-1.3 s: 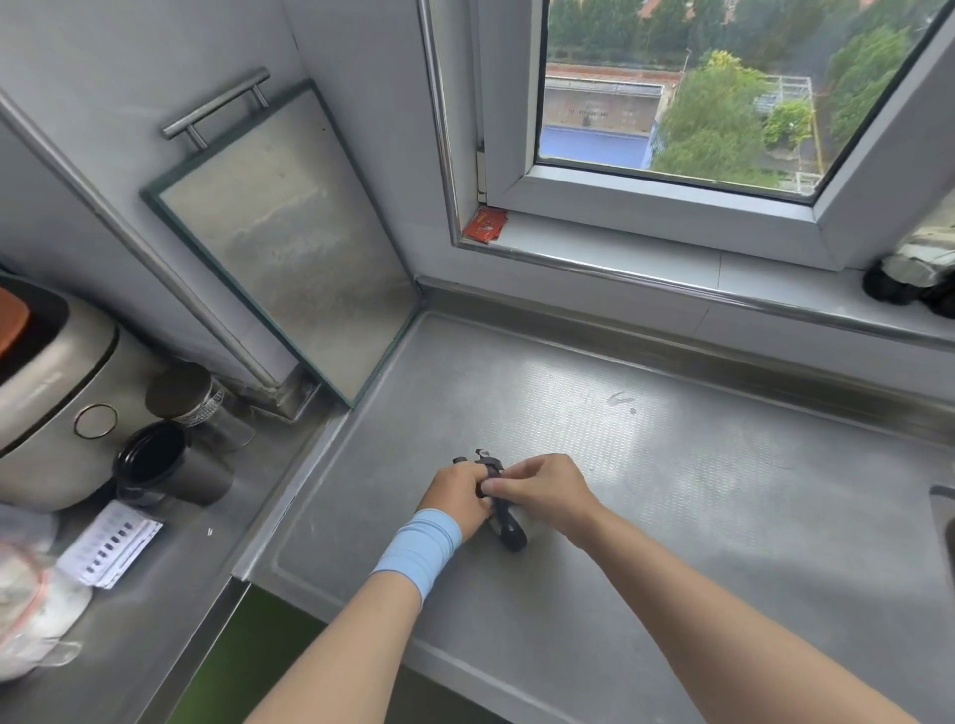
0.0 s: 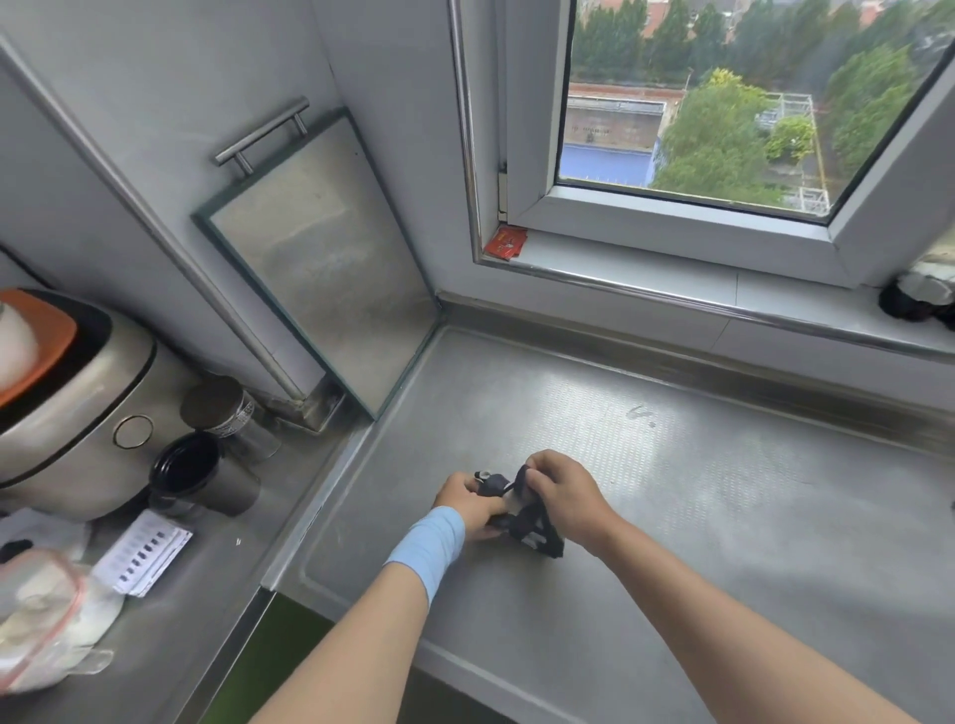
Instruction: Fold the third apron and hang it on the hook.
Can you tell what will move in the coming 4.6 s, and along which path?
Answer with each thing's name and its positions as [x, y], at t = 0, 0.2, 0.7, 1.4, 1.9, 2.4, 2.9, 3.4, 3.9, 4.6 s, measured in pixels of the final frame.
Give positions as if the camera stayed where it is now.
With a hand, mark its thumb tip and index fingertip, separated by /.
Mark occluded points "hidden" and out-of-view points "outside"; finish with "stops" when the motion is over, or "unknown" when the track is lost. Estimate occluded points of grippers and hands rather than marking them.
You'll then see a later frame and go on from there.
folded black patterned apron: [522, 514] [505, 509] [412, 346] outside outside outside outside outside outside outside
left hand: [514, 505]/[488, 489] [490, 516]/[477, 456] [397, 313]/[391, 305] outside unknown
right hand: [534, 477]/[529, 485] [515, 454]/[507, 471] [386, 250]/[390, 277] outside unknown

